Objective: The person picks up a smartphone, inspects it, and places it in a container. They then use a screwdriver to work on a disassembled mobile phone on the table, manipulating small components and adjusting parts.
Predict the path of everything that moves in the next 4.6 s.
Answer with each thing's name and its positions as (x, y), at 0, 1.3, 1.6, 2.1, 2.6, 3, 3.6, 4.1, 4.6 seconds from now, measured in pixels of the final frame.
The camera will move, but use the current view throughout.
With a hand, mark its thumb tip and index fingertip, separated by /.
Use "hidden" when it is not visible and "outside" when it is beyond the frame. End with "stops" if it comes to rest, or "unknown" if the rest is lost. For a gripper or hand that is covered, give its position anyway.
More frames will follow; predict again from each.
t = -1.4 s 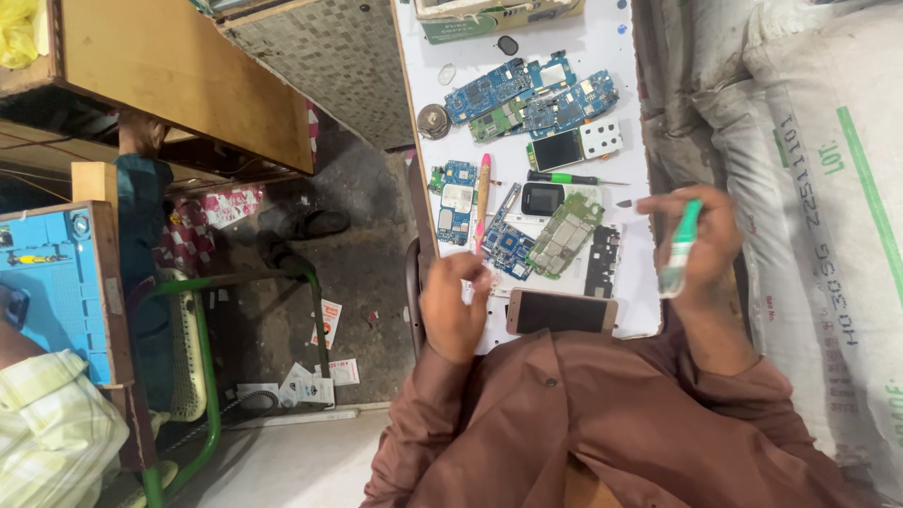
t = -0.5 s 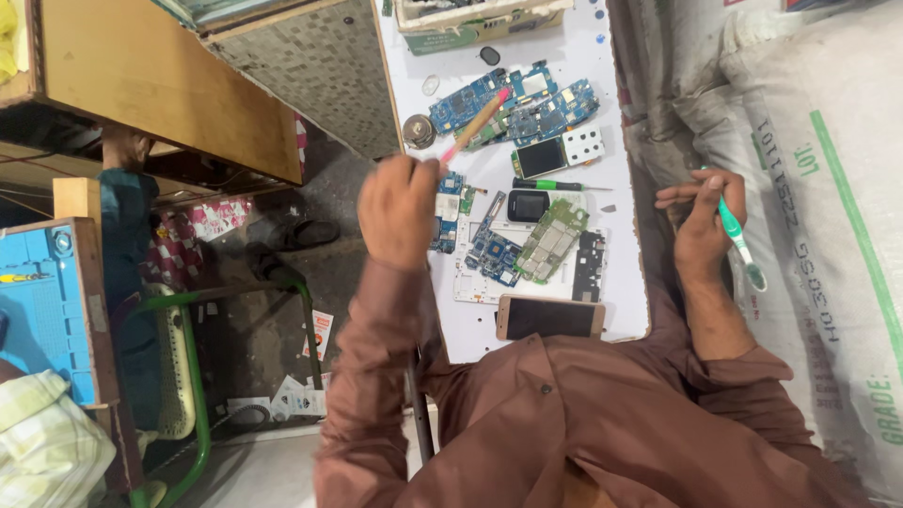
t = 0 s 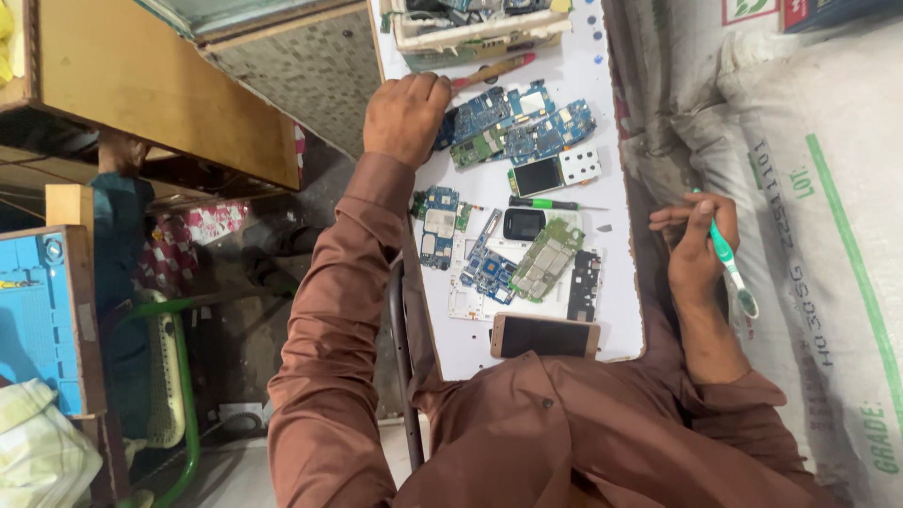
pink toothbrush: (488, 72) (426, 91) stops
green and white toothbrush: (724, 254) (589, 278) (674, 285) (693, 313) (643, 263) (555, 279) (555, 277) (525, 269) (525, 269)
green circuit board with metal shields: (547, 260) (547, 260) (547, 260) (560, 245) (535, 259) (466, 237) (480, 258) (494, 292) (515, 288)
left hand: (442, 96)/(448, 83) outside (570, 481)/(597, 456) (563, 281)/(532, 225) (537, 285)/(502, 240) (481, 278)/(446, 232) (468, 267)/(460, 249) (485, 298)/(482, 285) (495, 292)/(492, 276)
right hand: (707, 200)/(688, 198) (553, 286)/(558, 236) (650, 261)/(632, 214) (637, 260)/(637, 251) (616, 274)/(628, 267) (586, 298)/(607, 288) (582, 275)/(598, 259) (562, 330)/(565, 298) (551, 340)/(550, 313)

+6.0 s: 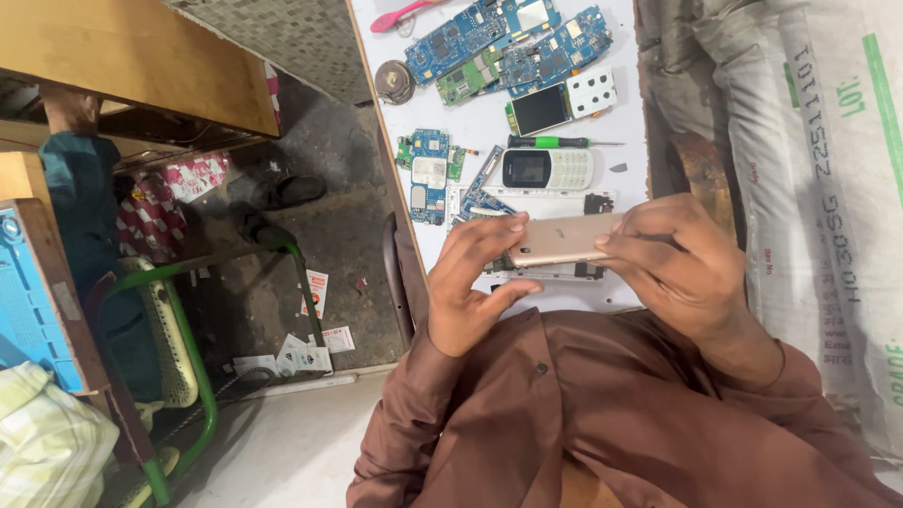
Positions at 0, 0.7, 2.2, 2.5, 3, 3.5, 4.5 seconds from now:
gold smartphone: (562, 240) (578, 270) (534, 266) (545, 237) (612, 192) (623, 186) (637, 191)
left hand: (542, 289)/(516, 232) (525, 300)/(520, 276) (523, 267)/(520, 220) (503, 252)/(488, 193) (465, 252)/(467, 227) (394, 231)/(404, 221) (375, 223)/(387, 216)
right hand: (596, 254)/(603, 239) (619, 301)/(605, 269) (566, 270)/(502, 282) (590, 251)/(510, 263) (638, 220)/(542, 218) (638, 221)/(549, 211) (637, 215)/(541, 199)

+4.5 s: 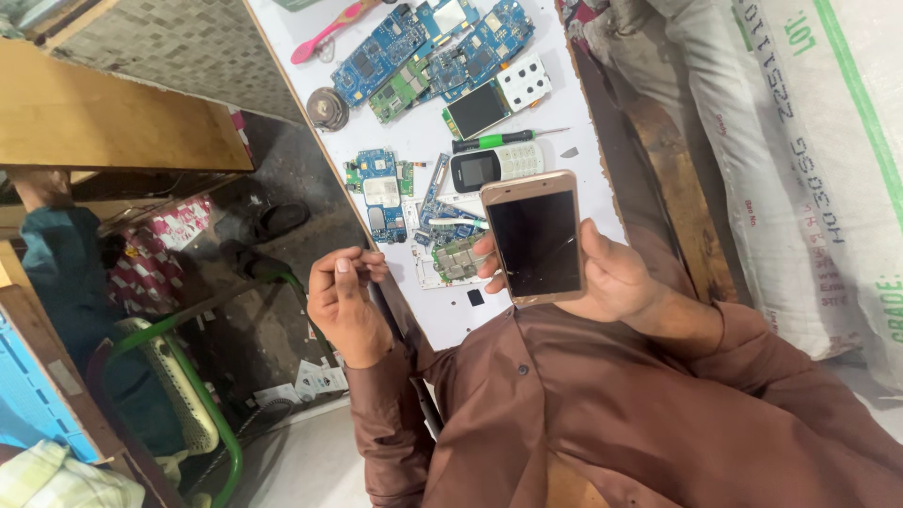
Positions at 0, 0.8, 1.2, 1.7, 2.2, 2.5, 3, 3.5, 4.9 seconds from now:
gold smartphone: (535, 240) (533, 248) (543, 252) (554, 249) (574, 256) (584, 257) (555, 264) (540, 277) (534, 282)
left hand: (343, 261)/(355, 251) (344, 255)/(356, 248) (356, 248)/(368, 243) (365, 238)/(374, 235) (367, 247)/(377, 240) (424, 273)/(427, 262) (522, 277)/(519, 244) (508, 292)/(513, 263) (497, 305)/(479, 292)
right hand: (589, 219)/(496, 215) (581, 223)/(495, 217) (589, 221)/(499, 229) (604, 212)/(516, 213) (618, 210)/(537, 234) (599, 253)/(555, 256) (560, 280)/(538, 255) (557, 324)/(547, 242) (564, 297)/(568, 260)

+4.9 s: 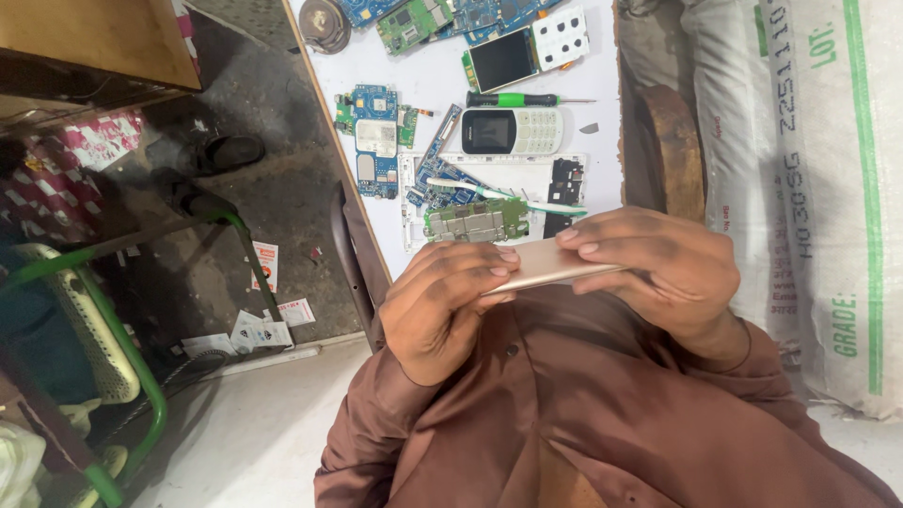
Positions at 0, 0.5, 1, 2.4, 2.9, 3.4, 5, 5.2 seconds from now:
gold smartphone: (550, 265) (545, 263) (548, 263) (587, 301) (585, 301) (570, 303) (517, 282) (515, 270)
left hand: (508, 286)/(495, 270) (501, 281)/(491, 269) (518, 287)/(505, 265) (526, 282)/(526, 241) (585, 318)/(619, 294) (566, 326)/(586, 290) (513, 262)/(511, 217) (499, 250)/(489, 209)
right hand: (575, 284)/(589, 246) (574, 283)/(590, 254) (593, 279)/(606, 256) (598, 241)/(594, 240) (597, 244)/(587, 241) (587, 263)/(580, 249) (543, 327)/(512, 261) (526, 312)/(511, 261)

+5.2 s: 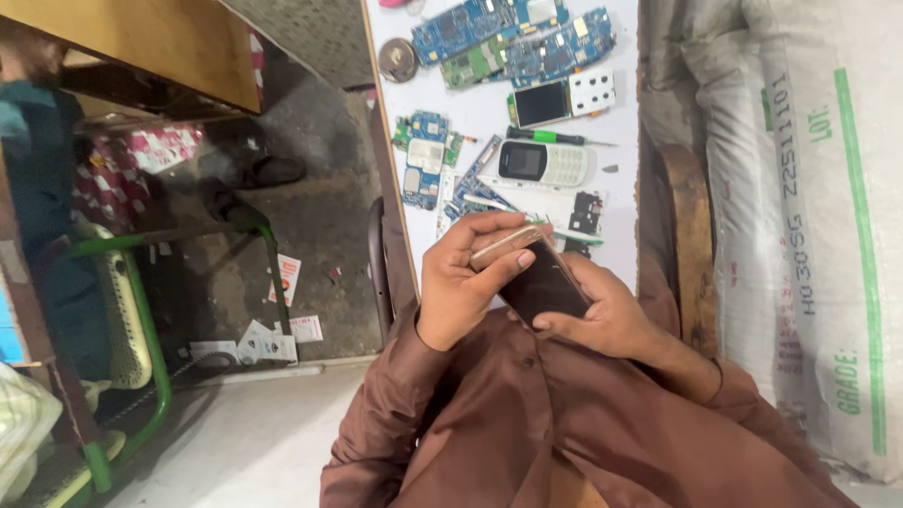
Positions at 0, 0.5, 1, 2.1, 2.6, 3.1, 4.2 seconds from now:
green and white toothbrush: (536, 223) (536, 223) (536, 223) (536, 223) (536, 223) (536, 223) (590, 178)
gold smartphone: (533, 279) (516, 255) hidden hidden hidden hidden hidden
left hand: (521, 256)/(516, 220) (493, 235)/(483, 207) (483, 236)/(485, 220) (493, 263)/(492, 259) (491, 264)/(493, 258) (470, 246)/(472, 238) (505, 261)/(494, 226)
right hand: (539, 322)/(529, 275) (516, 298)/(535, 216) (571, 123)/(580, 36) (613, 30)/outside (593, 45)/(599, 15) (618, 76)/(626, 59) (628, 210)/(633, 196)

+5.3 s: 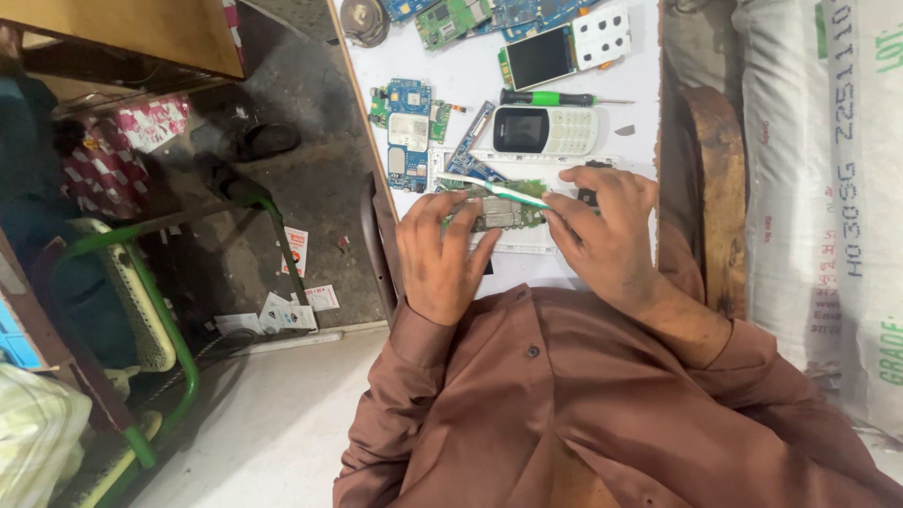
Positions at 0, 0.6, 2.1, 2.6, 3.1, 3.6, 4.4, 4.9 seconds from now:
green and white toothbrush: (508, 193) (530, 158) stops
green circuit board with metal shields: (505, 209) (512, 184) stops
green and black screwdriver: (553, 97) (553, 97) (717, 112) (709, 124) (605, 168) (526, 176) stops
small orange component: hidden hidden (603, 69) (603, 69) (603, 69) (603, 69) (615, 62) (623, 58)
left hand: (499, 228)/(480, 198) (533, 223)/(525, 171) (568, 232)/(519, 144) (566, 232)/(519, 144) (564, 234)/(516, 146) (566, 236)/(512, 149) (563, 236)/(530, 141) (561, 238)/(529, 139)
right hand: (549, 217)/(547, 199) (581, 155)/(585, 131) (647, 143)/(732, 96) (655, 129)/(783, 126) (586, 183)/(595, 153) (557, 211)/(543, 185) (592, 71)/(622, 59) (618, 67)/(629, 53)

